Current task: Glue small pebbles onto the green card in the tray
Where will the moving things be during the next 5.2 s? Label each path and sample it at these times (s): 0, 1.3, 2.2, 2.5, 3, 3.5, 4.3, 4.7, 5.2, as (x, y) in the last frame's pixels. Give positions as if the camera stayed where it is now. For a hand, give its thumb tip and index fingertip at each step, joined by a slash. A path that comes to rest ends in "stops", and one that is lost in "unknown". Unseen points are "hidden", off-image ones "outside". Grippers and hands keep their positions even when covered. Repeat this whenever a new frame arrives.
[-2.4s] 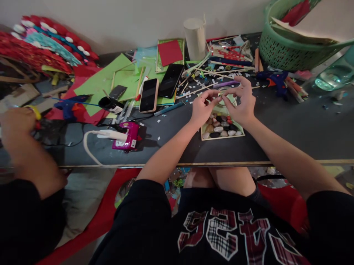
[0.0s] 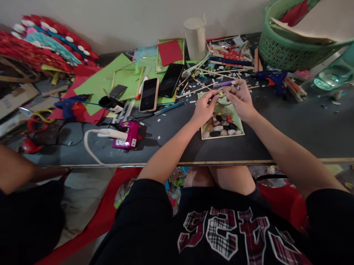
right hand: (227, 96)/(230, 85) (248, 79)/(248, 67) (242, 79)/(248, 64) (243, 84)/(247, 68) (228, 91)/(231, 79) (226, 91)/(226, 91) (218, 96)/(218, 99) stops

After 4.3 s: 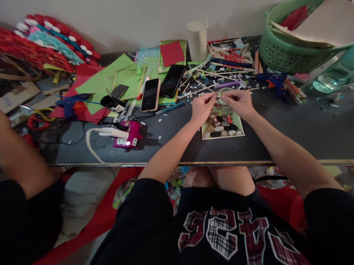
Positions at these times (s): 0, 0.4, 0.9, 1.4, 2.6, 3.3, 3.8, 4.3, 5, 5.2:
left hand: (217, 94)/(220, 94) (217, 93)/(218, 92) (218, 92)/(219, 92) (219, 94)/(217, 94) (221, 110)/(222, 111) (222, 113)/(228, 115) (218, 110)/(225, 117) (217, 110)/(227, 117) (218, 111)/(225, 116) (216, 110)/(228, 113)
right hand: (219, 97)/(219, 100) (220, 98)/(218, 99) (220, 96)/(219, 98) (221, 96)/(225, 87) (223, 93)/(229, 84) stops

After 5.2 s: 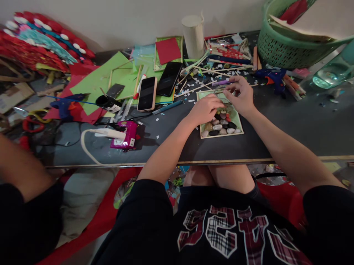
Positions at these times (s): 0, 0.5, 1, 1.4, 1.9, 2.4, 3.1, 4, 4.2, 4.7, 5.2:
left hand: (214, 108)/(226, 111) (214, 109)/(227, 112) (216, 111)/(227, 114) (217, 109)/(229, 108) (219, 109)/(226, 113) (222, 105)/(224, 105) (218, 93)/(222, 92) (218, 91)/(220, 88) (217, 91)/(220, 88) (218, 94)/(219, 89) (219, 94)/(218, 90)
right hand: (221, 92)/(227, 81) (221, 92)/(227, 81) (221, 92)/(226, 81) (221, 91)/(227, 81) (221, 91)/(226, 82) (222, 91)/(227, 80) (218, 97)/(223, 80) (218, 93)/(216, 93) stops

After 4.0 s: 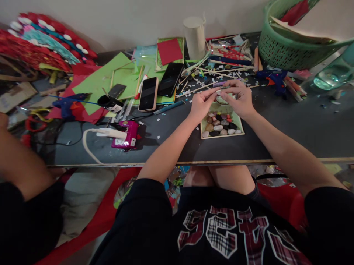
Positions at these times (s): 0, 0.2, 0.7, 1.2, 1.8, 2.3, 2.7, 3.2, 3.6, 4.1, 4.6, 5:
left hand: (219, 92)/(221, 89) (218, 92)/(221, 88) (219, 95)/(220, 90) (220, 95)/(219, 91) (220, 93)/(218, 91) (217, 91)/(216, 90) (218, 92)/(220, 91) (219, 92)/(219, 88) (217, 91)/(218, 95) (218, 97)/(221, 92) (215, 101)/(221, 96) (214, 101)/(223, 98)
right hand: (220, 94)/(217, 93) (220, 93)/(218, 93) (219, 93)/(218, 93) (218, 94)/(218, 95) (220, 91)/(220, 88) (220, 92)/(217, 93) (219, 95)/(217, 93) (219, 92)/(219, 92) (218, 95)/(216, 90) (217, 99)/(216, 97) (217, 104)/(219, 103) (215, 106)/(220, 106)

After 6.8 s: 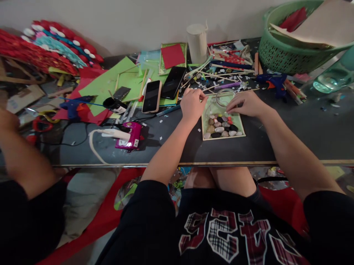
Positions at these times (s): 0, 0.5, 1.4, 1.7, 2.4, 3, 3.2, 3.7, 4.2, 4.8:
left hand: (208, 94)/(204, 99) (219, 105)/(220, 106) (226, 115)/(223, 119) (225, 115)/(224, 119) (221, 112)/(225, 119) (217, 113)/(224, 118) (219, 111)/(225, 115) (220, 98)/(219, 92) (216, 100)/(220, 93) (221, 102)/(222, 101)
right hand: (225, 113)/(225, 112) (227, 115)/(229, 111) (229, 114)/(227, 115) (228, 114)/(228, 115) (227, 108)/(225, 108) (226, 108)/(224, 108) (226, 109)/(223, 108) (226, 101)/(224, 102) (222, 102)/(226, 109) (224, 100)/(222, 104)

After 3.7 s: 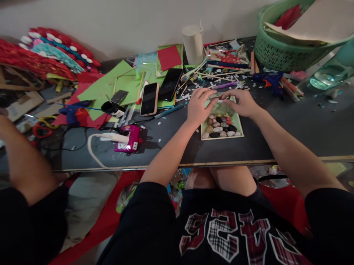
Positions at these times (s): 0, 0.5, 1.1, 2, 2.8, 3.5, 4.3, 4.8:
left hand: (217, 99)/(216, 93) (213, 101)/(217, 93) (218, 102)/(219, 101) (221, 105)/(221, 103) (220, 104)/(219, 98) (215, 98)/(216, 95) (217, 99)/(214, 99) (217, 99)/(217, 98)
right hand: (223, 101)/(221, 102) (219, 102)/(223, 109) (221, 100)/(219, 104) (219, 101)/(223, 97) (218, 101)/(220, 100) (218, 97)/(220, 99) (219, 102)/(216, 100) (221, 98)/(220, 98)

